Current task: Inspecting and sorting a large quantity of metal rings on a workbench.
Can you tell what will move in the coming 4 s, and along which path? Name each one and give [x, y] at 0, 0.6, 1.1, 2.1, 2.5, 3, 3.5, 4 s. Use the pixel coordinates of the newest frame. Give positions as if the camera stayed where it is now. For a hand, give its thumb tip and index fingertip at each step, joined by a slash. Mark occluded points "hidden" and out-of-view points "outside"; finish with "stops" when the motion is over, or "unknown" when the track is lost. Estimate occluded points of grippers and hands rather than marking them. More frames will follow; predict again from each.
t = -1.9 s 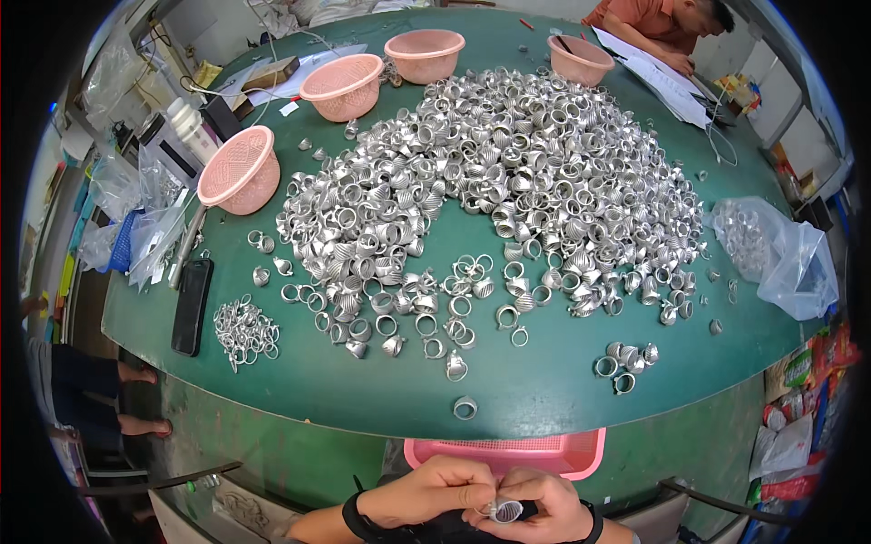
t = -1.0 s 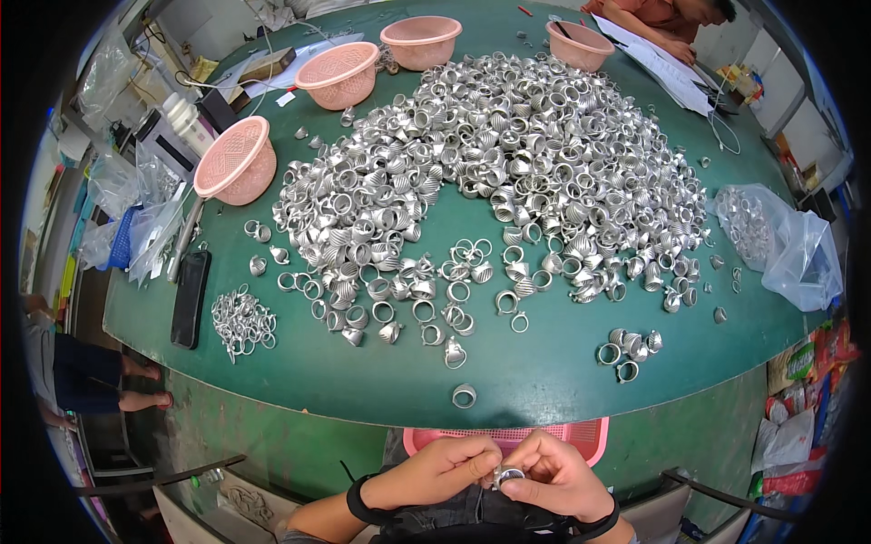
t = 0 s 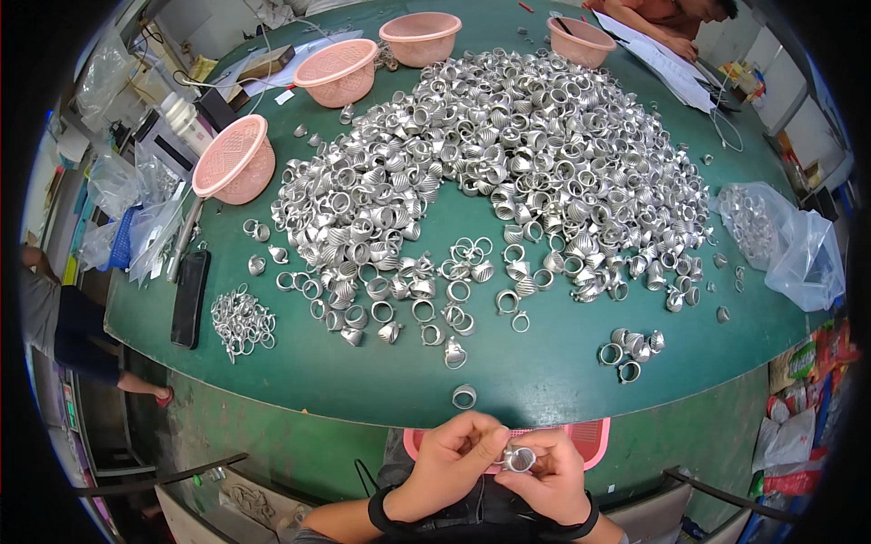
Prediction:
ribbed silver ring: [520, 460] [531, 464] [528, 456] [508, 475] [537, 456] [541, 443] [535, 452] hidden
thin silver ring: [504, 460] [511, 470] [507, 461] [495, 480] [488, 451] [468, 429] [490, 455] [518, 458]
left hand: [502, 437]/[508, 445] [511, 480]/[525, 444] [496, 460]/[514, 435] [505, 480]/[489, 468] [501, 461]/[506, 442] [454, 423]/[495, 454] [486, 472]/[502, 458] [512, 471]/[524, 456]
right hand: [498, 483]/[518, 450] [523, 485]/[533, 459] [519, 472]/[528, 447] [502, 462]/[496, 484] [536, 434]/[534, 463] [537, 433]/[530, 454] [496, 455]/[495, 444] [520, 467]/[523, 458]

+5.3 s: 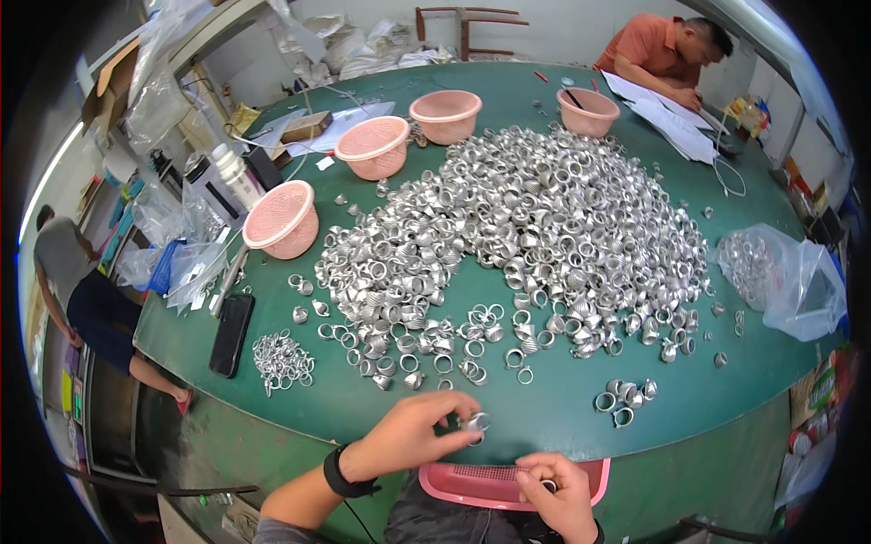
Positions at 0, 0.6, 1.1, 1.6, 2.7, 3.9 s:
ribbed silver ring: [476, 424] [494, 472] [515, 467] [525, 466] [525, 465] [532, 465]
left hand: [473, 439]/[468, 422] [504, 478]/[511, 443] [503, 478]/[513, 459] [511, 478]/[512, 463] [508, 461]/[506, 452] [514, 479]/[518, 464]
right hand: [516, 482]/[519, 458] [493, 484]/[507, 461] [521, 473]/[517, 466] [539, 462]/[532, 450] [511, 482]/[519, 451] [524, 480]/[539, 453]

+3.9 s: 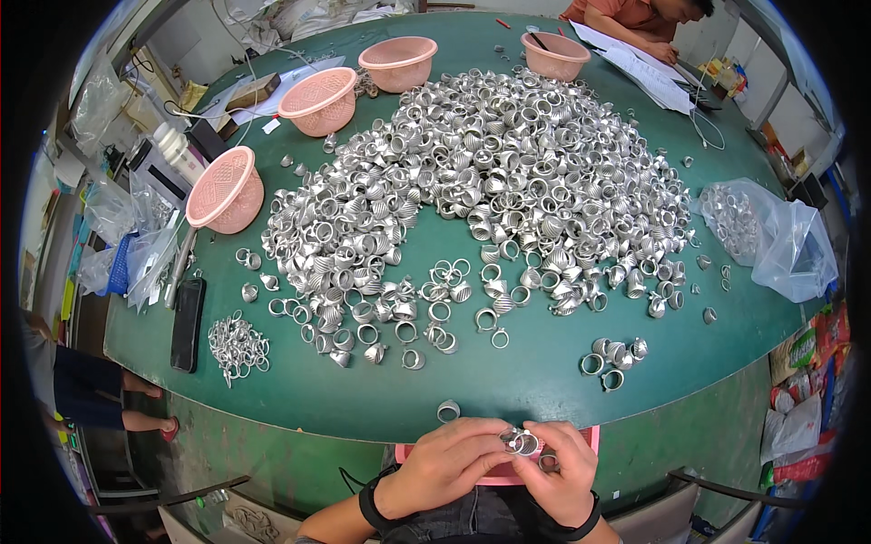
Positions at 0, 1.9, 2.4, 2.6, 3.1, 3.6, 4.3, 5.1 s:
ribbed silver ring: [548, 462] [544, 477] [567, 459] hidden hidden hidden hidden hidden
ribbed silver ring: [521, 442] [498, 469] [509, 466] [524, 472] [670, 359] hidden hidden hidden
ribbed silver ring: hidden hidden hidden hidden hidden hidden [563, 307] [610, 329]
left hand: [504, 458]/[506, 441] [491, 479]/[490, 466] [503, 486]/[509, 467] [511, 487]/[521, 478] [502, 470]/[510, 464] [517, 474]/[524, 467] [452, 411]/[454, 401] [466, 425]/[459, 404]
right hand: [513, 457]/[529, 428] [505, 488]/[504, 457] [544, 458]/[532, 445] [556, 437]/[515, 441] [668, 361]/[665, 344] [585, 382]/[594, 340] [575, 318]/[580, 300] [609, 337]/[598, 319]

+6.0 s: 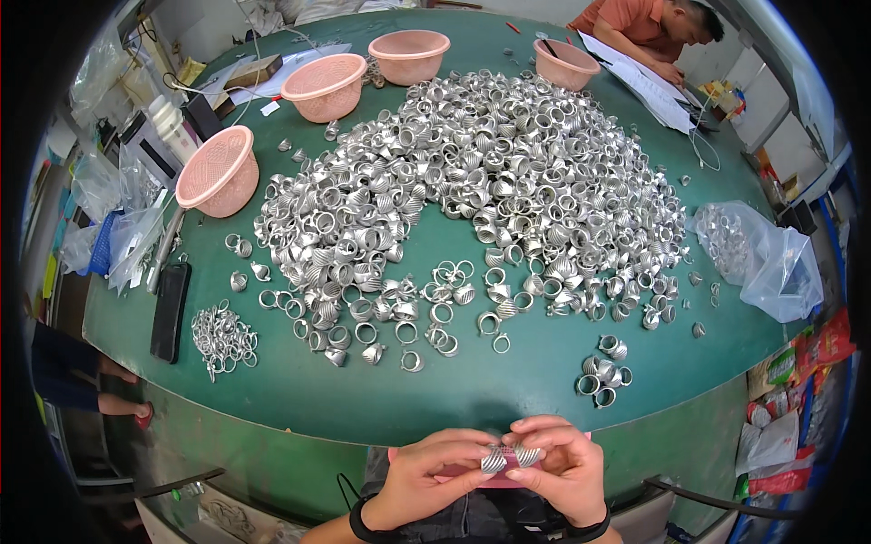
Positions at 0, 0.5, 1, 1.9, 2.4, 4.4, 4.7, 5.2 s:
ribbed silver ring: [493, 461] [491, 461] [481, 453] hidden hidden [489, 422] [501, 437] [506, 445]
ribbed silver ring: [527, 456] [516, 458] [548, 435] [572, 456] [625, 351] hidden hidden hidden
ribbed silver ring: hidden hidden hidden hidden hidden [531, 412] [520, 436] [529, 442]
left hand: [484, 476]/[487, 448] [487, 478]/[487, 451] [477, 474]/[476, 438] [531, 494]/[544, 463] [512, 474]/[517, 461] [490, 442]/[488, 411] [501, 449]/[504, 426] [500, 463]/[496, 425]
right hand: [512, 474]/[526, 440] [506, 478]/[529, 436] [554, 434]/[535, 411] [593, 420]/[563, 428] [613, 363]/[620, 341] [529, 428]/[531, 415] [519, 454]/[534, 414] [533, 459]/[535, 425]

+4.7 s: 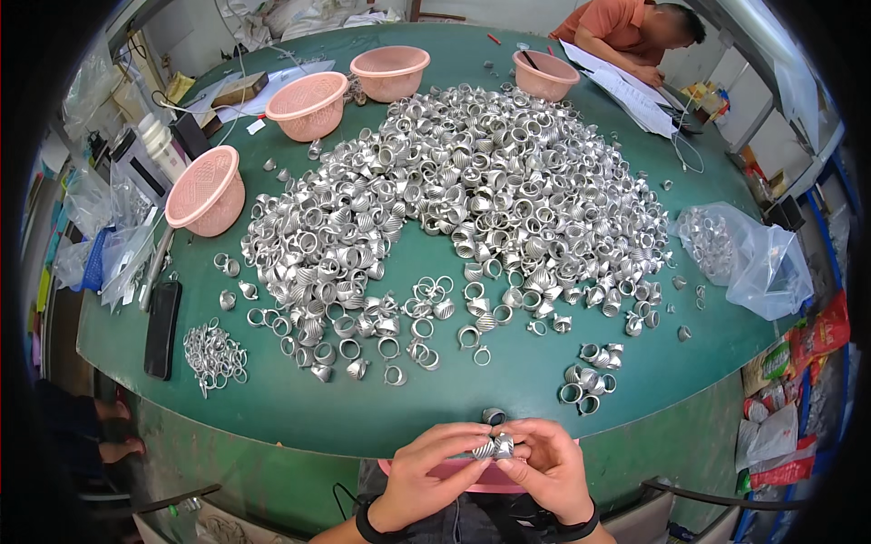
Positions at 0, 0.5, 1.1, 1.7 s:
right hand: [504, 464]/[516, 425] [517, 468]/[518, 435] [522, 454]/[498, 436] [500, 472]/[506, 442]

